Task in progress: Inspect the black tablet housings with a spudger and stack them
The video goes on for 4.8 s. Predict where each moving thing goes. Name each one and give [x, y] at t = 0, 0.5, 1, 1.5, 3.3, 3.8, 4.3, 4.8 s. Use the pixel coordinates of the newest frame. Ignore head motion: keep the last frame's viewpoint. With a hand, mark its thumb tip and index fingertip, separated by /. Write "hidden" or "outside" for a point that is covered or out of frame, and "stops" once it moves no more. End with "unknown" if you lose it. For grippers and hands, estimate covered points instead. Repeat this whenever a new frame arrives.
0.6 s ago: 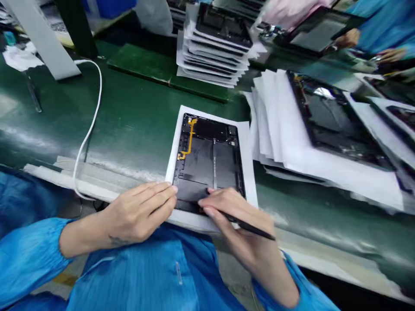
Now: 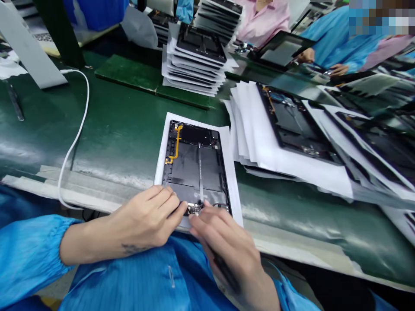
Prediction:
black spudger: [224, 270] [253, 240] [310, 222] [376, 201] [246, 273] [225, 271] [184, 234] [187, 238]
black tablet housing on white sheet: [196, 168] [190, 169] [177, 86] hidden [203, 39] stops
black tablet housing on white sheet: [297, 123] [297, 123] [297, 123] [297, 123] [192, 169] [194, 169] [193, 174] [193, 173]
left hand: [177, 213]/[187, 201] [170, 161]/[152, 136] [192, 35]/[184, 38] unknown
right hand: [195, 230]/[185, 225] [214, 216]/[206, 218] [291, 252]/[258, 219] [353, 175]/[344, 158] [208, 254]/[201, 234] [200, 231]/[185, 211] [179, 210]/[167, 214] [180, 210]/[167, 200]

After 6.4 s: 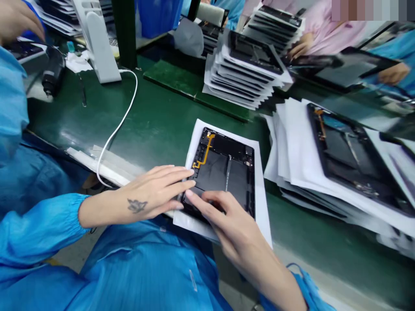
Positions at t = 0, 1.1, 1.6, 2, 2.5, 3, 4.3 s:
black spudger: hidden hidden hidden [288, 273] [253, 276] [224, 282] [249, 240]
black tablet housing on white sheet: [222, 175] [211, 167] [213, 165] [222, 179] [236, 185] [231, 183] [230, 178]
left hand: [180, 201]/[195, 185] [186, 208]/[195, 186] [186, 210]/[195, 187] [170, 197]/[183, 188] [174, 210]/[185, 203] [173, 205]/[188, 201] [175, 209]/[187, 204]
right hand: [212, 211]/[186, 195] [193, 213]/[188, 213] [192, 215]/[186, 209] [240, 231]/[254, 202] [220, 251]/[210, 230] [205, 235]/[200, 221] [220, 218]/[209, 217]

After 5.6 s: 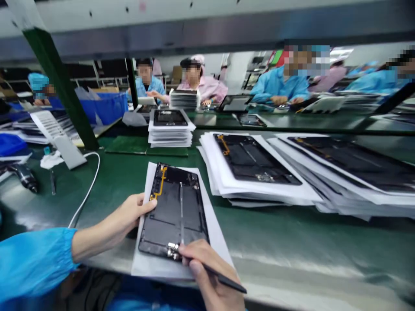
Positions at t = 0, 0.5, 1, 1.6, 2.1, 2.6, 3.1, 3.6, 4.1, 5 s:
black spudger: [217, 275] [241, 255] [262, 237] hidden hidden hidden outside [194, 290] [217, 289] [168, 277]
black tablet housing on white sheet: [175, 212] [171, 107] [172, 113] [171, 118] stops
black tablet housing on white sheet: [253, 158] [253, 158] [253, 158] [249, 158] [251, 159] [247, 151] [185, 203] [186, 216] stops
left hand: [160, 197]/[159, 194] [163, 101]/[159, 101] [177, 129]/[180, 120] [205, 163]/[214, 156] [198, 171]/[205, 166] [240, 144]/[234, 161] [176, 194]/[176, 193] [150, 225]/[154, 226] [159, 239]/[154, 246] [156, 247]/[157, 249]

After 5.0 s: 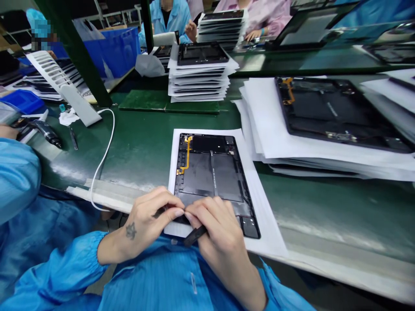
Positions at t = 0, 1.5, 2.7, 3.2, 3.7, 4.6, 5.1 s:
black spudger: [195, 235] [196, 237] [187, 250] [184, 248] hidden hidden hidden
black tablet housing on white sheet: [213, 182] [214, 181] [214, 182] [211, 182] [196, 179] [183, 176] [181, 172]
left hand: [182, 208]/[183, 210] [175, 208]/[178, 204] [168, 209]/[172, 210] [157, 220]/[170, 206] [160, 212]/[172, 203] [179, 219]/[186, 192] [178, 218]/[185, 194]
right hand: [194, 210]/[186, 220] [187, 209]/[181, 215] [189, 222]/[174, 210] [182, 223]/[173, 209] [190, 217]/[189, 211] [197, 215]/[179, 208] [179, 215]/[178, 213]

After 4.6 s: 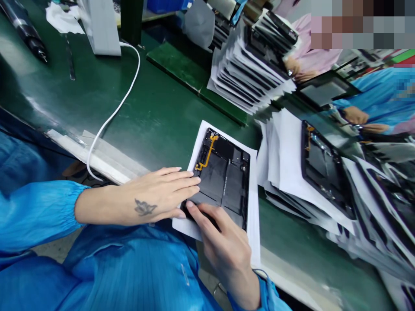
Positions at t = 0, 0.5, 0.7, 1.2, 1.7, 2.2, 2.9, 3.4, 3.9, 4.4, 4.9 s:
black spudger: hidden hidden hidden [305, 288] [235, 301] [249, 293] [232, 237] [264, 263] [228, 304] [284, 292] [312, 275]
black tablet housing on white sheet: [219, 180] [222, 179] [222, 177] [221, 184] [224, 187] [224, 184] [224, 183] [222, 184] [222, 184] [224, 188] [261, 72]
left hand: [187, 215]/[199, 190] [188, 214]/[200, 193] [188, 212]/[201, 191] [176, 200]/[190, 191] [178, 213]/[188, 206] [181, 215]/[193, 208] [181, 219]/[192, 211] [184, 212]/[190, 205] [197, 225]/[209, 214] [210, 164]/[207, 139] [294, 14]/[278, 22]
right hand: [206, 216]/[188, 203] [194, 214]/[185, 208] [194, 218]/[186, 210] [260, 236]/[268, 206] [205, 244]/[201, 232] [217, 243]/[216, 233] [203, 213]/[197, 217] [224, 229]/[217, 229] [208, 246]/[199, 236] [243, 243]/[234, 238] unknown

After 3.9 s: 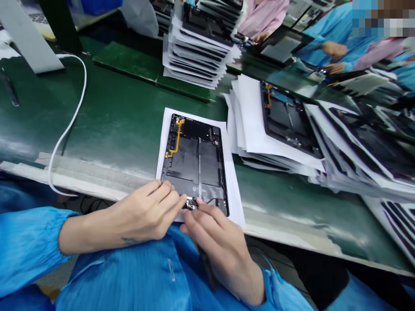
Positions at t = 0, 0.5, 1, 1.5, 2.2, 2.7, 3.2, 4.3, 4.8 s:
black spudger: [207, 268] [252, 241] [279, 219] [300, 201] [280, 152] [285, 155] [303, 139] [196, 236] [179, 217]
black tablet housing on white sheet: [195, 164] [197, 167] [201, 50] [211, 7] [212, 15] stops
black tablet housing on white sheet: [290, 119] [290, 119] [290, 119] [290, 119] [272, 117] [276, 117] [275, 116] [194, 163] [193, 163]
left hand: [175, 208]/[185, 195] [172, 148]/[168, 127] outside/[191, 3] outside [261, 127]/[246, 131] [270, 99]/[244, 115] [282, 89]/[269, 100] [165, 191]/[164, 191] [165, 198]/[169, 202]
right hand: [187, 223]/[177, 217] [214, 211]/[204, 208] unknown

